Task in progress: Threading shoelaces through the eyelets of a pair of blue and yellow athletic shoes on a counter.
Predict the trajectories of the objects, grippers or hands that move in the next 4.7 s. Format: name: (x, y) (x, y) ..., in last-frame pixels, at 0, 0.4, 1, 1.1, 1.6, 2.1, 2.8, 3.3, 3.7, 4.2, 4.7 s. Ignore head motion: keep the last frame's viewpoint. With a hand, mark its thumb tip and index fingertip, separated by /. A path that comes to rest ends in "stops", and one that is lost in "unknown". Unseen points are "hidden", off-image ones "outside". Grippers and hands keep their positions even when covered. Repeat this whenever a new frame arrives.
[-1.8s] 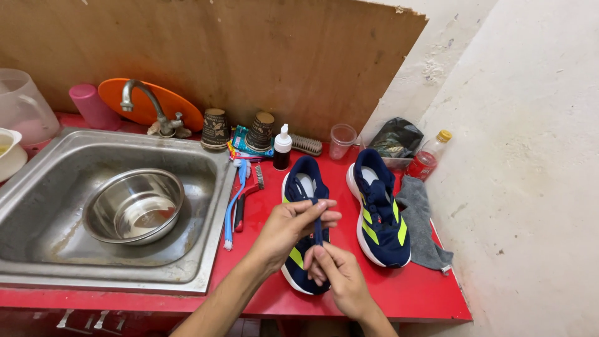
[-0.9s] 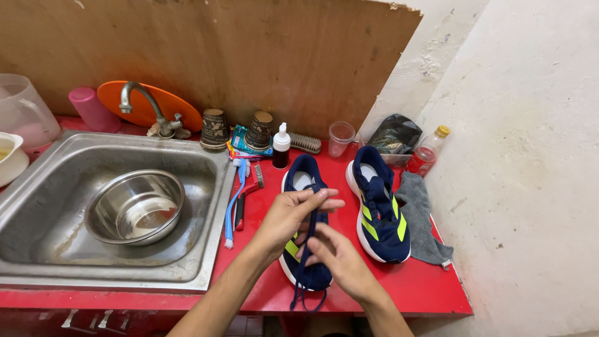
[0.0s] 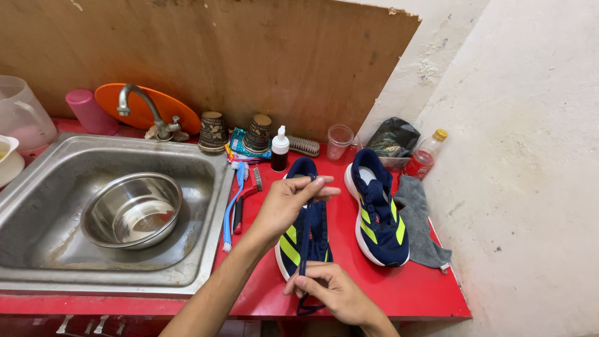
navy blue shoelace: (305, 243) (275, 171) (308, 241) (310, 242) (315, 244) (319, 228) (314, 229) (317, 225) (309, 237) (315, 226) (308, 226)
left hand: (324, 179)/(335, 179) (258, 106)/(266, 95) (306, 250)/(305, 242) (307, 249)/(305, 245) (310, 260)/(314, 236) (306, 257)/(310, 242) (309, 251)/(312, 248) (309, 251)/(312, 242) (293, 245)/(299, 237) (305, 229)/(309, 208) (305, 249)/(300, 245)
right hand: (295, 277)/(284, 292) (325, 235)/(316, 227) (321, 249)/(315, 243) (321, 250)/(315, 243) (328, 241)/(316, 236) (327, 212)/(319, 209) (325, 230)/(315, 225) (326, 215)/(316, 211) (322, 221)/(314, 218) (324, 222)/(316, 218) (319, 220)/(310, 215)

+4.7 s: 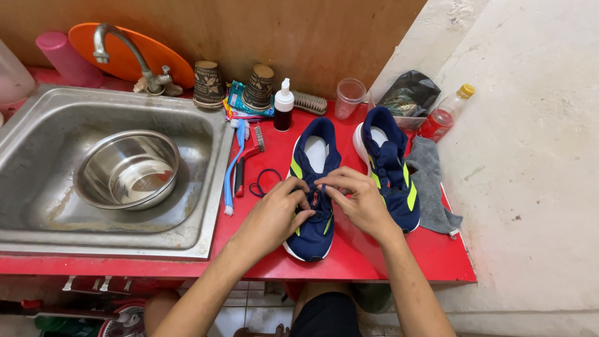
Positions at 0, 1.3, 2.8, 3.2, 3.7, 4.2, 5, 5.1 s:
navy blue shoelace: (314, 191) (321, 186) (318, 190) (319, 184) (325, 193) (302, 187) (325, 189) (324, 188)
left hand: (309, 215)/(304, 211) (326, 215)/(322, 210) (318, 197)/(321, 189) (319, 189)/(321, 175) (326, 184)/(328, 166) (296, 194)/(294, 175) (336, 184)/(334, 178) (335, 177)/(335, 171)
right hand: (325, 185)/(315, 180) (324, 181)/(317, 173) (321, 187)/(312, 180) (324, 184)/(329, 173) (301, 206)/(306, 212) (300, 202)/(305, 217) (311, 208)/(310, 212) (309, 209)/(309, 214)

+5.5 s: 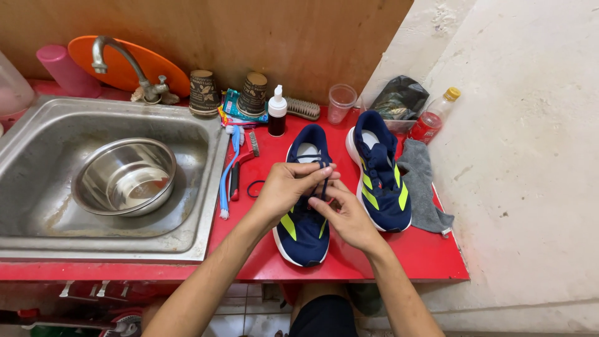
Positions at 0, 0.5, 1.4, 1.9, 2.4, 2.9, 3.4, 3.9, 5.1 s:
navy blue shoelace: (325, 182) (327, 183) (315, 191) (328, 204) (322, 206) (314, 203) (319, 209) (320, 207) (298, 180)
left hand: (336, 170)/(334, 162) (335, 158)/(332, 150) (323, 148)/(319, 141) (334, 157)/(331, 147) (326, 152)/(323, 145) (311, 142)/(317, 137) (300, 132)/(305, 126) (302, 128)/(308, 124) (307, 216)/(304, 216)
right hand: (307, 200)/(312, 207) (313, 200)/(308, 211) (308, 234)/(311, 248) (316, 179)/(307, 187) (311, 211)/(301, 223) (312, 251)/(311, 266) (337, 296)/(345, 305) (339, 306)/(347, 314) (322, 197)/(314, 206)

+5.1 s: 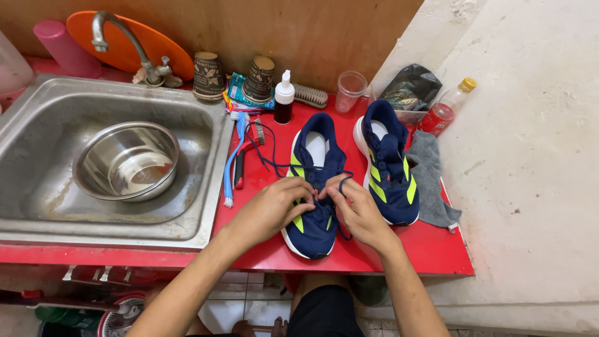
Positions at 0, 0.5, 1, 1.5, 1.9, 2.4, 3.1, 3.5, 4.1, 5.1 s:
navy blue shoelace: (304, 168) (308, 168) (315, 169) (316, 171) (314, 168) (316, 167) (331, 168) (331, 180) (331, 166) (324, 172)
left hand: (313, 206)/(309, 205) (311, 209)/(319, 205) (315, 197)/(317, 193) (317, 193)/(320, 191) (317, 194)/(319, 191) (316, 193)/(318, 191) (328, 180)/(330, 169) (329, 189)/(336, 176) (339, 158)/(338, 141) (333, 189)/(331, 176)
right hand: (329, 188)/(320, 196) (330, 188)/(323, 199) (332, 212)/(327, 195) (336, 209)/(330, 201) (336, 204)/(335, 202) (337, 190)/(334, 186) (349, 170)/(344, 162) (336, 146)/(330, 128) (312, 192)/(309, 192) (325, 192)/(321, 200)

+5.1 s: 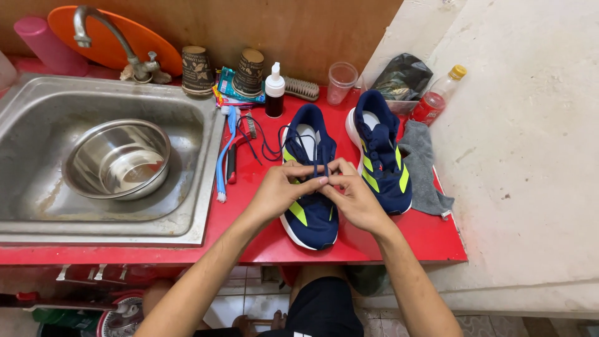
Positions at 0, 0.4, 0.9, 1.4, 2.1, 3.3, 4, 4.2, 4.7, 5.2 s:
navy blue shoelace: (316, 166) (315, 165) (315, 164) (324, 163) (331, 150) (317, 164) (326, 162) (329, 172) (331, 181) (328, 187)
left hand: (326, 182)/(324, 169) (327, 178)/(326, 168) (334, 169)/(334, 165) (341, 166)/(340, 162) (336, 130)/(336, 124) (330, 167)/(333, 174) (341, 162)/(342, 174) (346, 155)/(344, 166) (348, 155)/(350, 158) (346, 160)/(349, 165)
right hand: (318, 185)/(314, 194) (315, 192)/(321, 201) (315, 192)/(310, 195) (320, 187)/(314, 197) (312, 193)/(311, 195) (318, 190)/(320, 208) (325, 180)/(321, 199) (319, 190)/(321, 213) (317, 193)/(314, 217) (319, 182)/(312, 202)

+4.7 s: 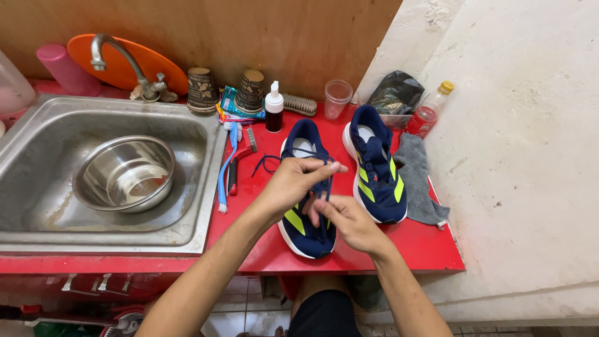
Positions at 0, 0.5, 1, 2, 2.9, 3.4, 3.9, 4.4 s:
navy blue shoelace: (325, 189) (323, 195) (314, 199) (314, 199) (283, 136) (314, 201) (317, 208) (314, 207)
left hand: (340, 164)/(343, 167) (339, 169)/(342, 174) (330, 140)/(333, 146) (324, 144)/(331, 148) (274, 96)/(278, 84) (316, 214)/(315, 202) (310, 213)/(312, 206) (303, 215)/(308, 211)
right hand: (312, 201)/(309, 224) (314, 191)/(308, 210) (309, 235)/(305, 215) (307, 244)/(313, 259) (326, 203)/(319, 191) (328, 212)/(319, 203) (324, 212)/(318, 202) (324, 208)/(320, 203)

